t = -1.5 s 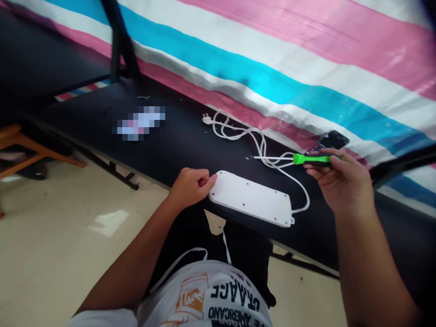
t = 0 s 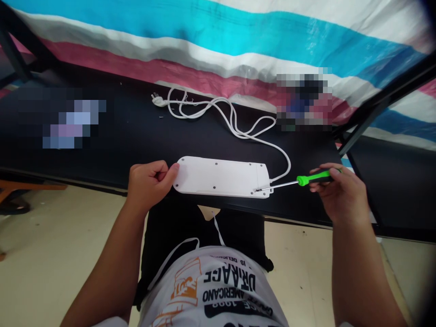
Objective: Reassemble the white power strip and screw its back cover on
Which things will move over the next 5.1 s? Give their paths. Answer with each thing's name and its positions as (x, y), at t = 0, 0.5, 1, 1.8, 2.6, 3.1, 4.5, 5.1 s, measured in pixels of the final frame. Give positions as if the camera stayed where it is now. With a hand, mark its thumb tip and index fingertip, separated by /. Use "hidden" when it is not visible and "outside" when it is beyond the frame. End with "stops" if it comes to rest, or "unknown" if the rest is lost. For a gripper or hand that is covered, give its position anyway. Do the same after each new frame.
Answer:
green and black screwdriver: (305, 180) (304, 181) (300, 182) (277, 141) (181, 106) (180, 102) (314, 185) (320, 179)
small dark screw: hidden hidden hidden hidden hidden hidden (259, 182) (266, 164)
left hand: (176, 167)/(158, 184) (176, 167)/(157, 185) (176, 167)/(158, 184) (177, 168)/(158, 184) (175, 169)/(162, 182) (176, 169)/(161, 181) (178, 167)/(165, 179) (178, 167)/(166, 179)
right hand: (328, 171)/(323, 168) (327, 171)/(323, 167) (322, 172)/(315, 170) (299, 139)/(298, 139) (186, 102)/(191, 96) (184, 96)/(194, 92) (340, 181)/(335, 178) (347, 186)/(346, 180)

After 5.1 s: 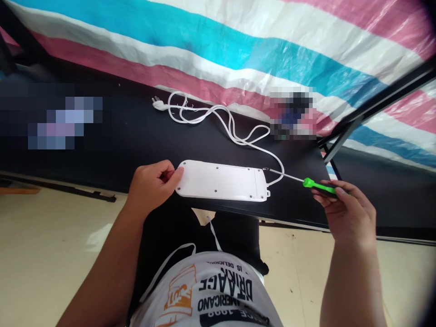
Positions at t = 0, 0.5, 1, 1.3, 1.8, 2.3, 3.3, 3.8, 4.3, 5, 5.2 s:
green and black screwdriver: (311, 183) (301, 189) (295, 185) (294, 184) (305, 189) (310, 202) (308, 201) (313, 221) (316, 228) (326, 215) (325, 214)
small dark screw: (264, 169) (254, 179) (252, 173) (253, 173) (261, 184) (265, 198) (260, 196) (260, 212) (260, 212) (269, 200) (268, 199)
left hand: (181, 171)/(168, 182) (181, 171)/(168, 183) (180, 171)/(167, 182) (180, 171)/(168, 182) (177, 170)/(166, 181) (263, 207)/(260, 197) (254, 195)/(259, 201) (246, 250)/(239, 256) (233, 235)/(225, 242) (221, 218)/(211, 227) (221, 219)/(211, 227)
right hand: (334, 190)/(333, 184) (324, 192)/(322, 186) (317, 182)/(311, 184) (319, 176)/(308, 184) (332, 178)/(314, 185) (338, 190)/(322, 197) (338, 192)/(322, 198) (338, 211)/(329, 215) (349, 226)/(340, 229) (369, 217)/(356, 222) (366, 215)/(355, 222)

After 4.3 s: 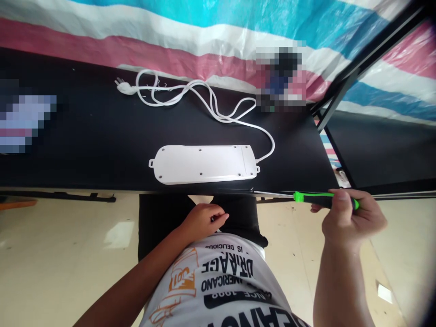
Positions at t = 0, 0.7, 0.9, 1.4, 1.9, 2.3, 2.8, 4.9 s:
green and black screwdriver: (307, 197) (317, 183) (315, 182) (315, 180) (308, 177) (312, 182) (323, 165) (287, 66)
small dark screw: (252, 190) (259, 176) (258, 175) (258, 176) (257, 174) (262, 182) (276, 174) (250, 129)
left hand: (227, 215)/(221, 223) (216, 202)/(206, 211) (216, 202)/(206, 211) (215, 201)/(205, 210) (204, 200)/(193, 187) (189, 182)/(177, 140) stops
right hand: (339, 190)/(331, 194) (359, 177)/(347, 185) (356, 176)/(346, 185) (354, 174)/(343, 182) (346, 168)/(335, 177) (342, 172)/(336, 179) (360, 153)/(336, 159) (275, 48)/(308, 72)

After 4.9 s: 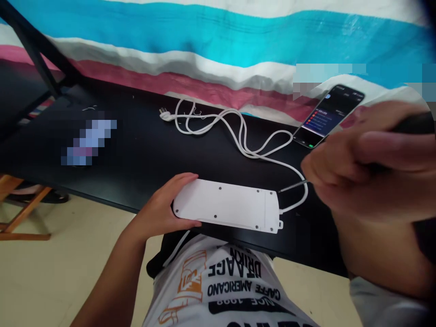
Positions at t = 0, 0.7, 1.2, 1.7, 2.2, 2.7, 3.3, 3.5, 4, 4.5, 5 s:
green and black screwdriver: (347, 163) (329, 155) (336, 167) (346, 170) (326, 158) (335, 164) (347, 173) (335, 176) (324, 169) (323, 171) (312, 165)
small dark screw: (279, 192) (289, 190) (293, 196) (300, 199) (288, 194) (288, 198) (289, 204) (287, 202) (278, 200) (273, 204) (271, 200)
right hand: (334, 148)/(383, 175) (335, 142)/(314, 174) (421, 126)/(339, 162) (404, 132)/(338, 182) (371, 121)/(315, 155) unknown

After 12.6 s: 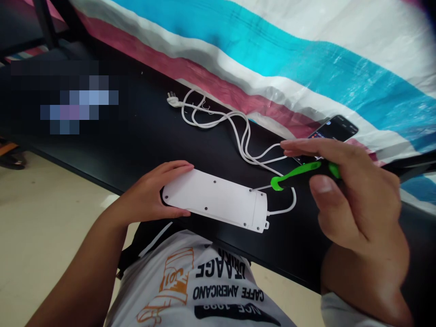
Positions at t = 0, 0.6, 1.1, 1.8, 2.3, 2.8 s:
green and black screwdriver: (298, 174) (302, 184) (304, 184) (297, 181) hidden hidden
right hand: (306, 182)/(293, 152) (283, 182)/(301, 172) (287, 178)/(303, 170) (307, 179)/(291, 157) unknown

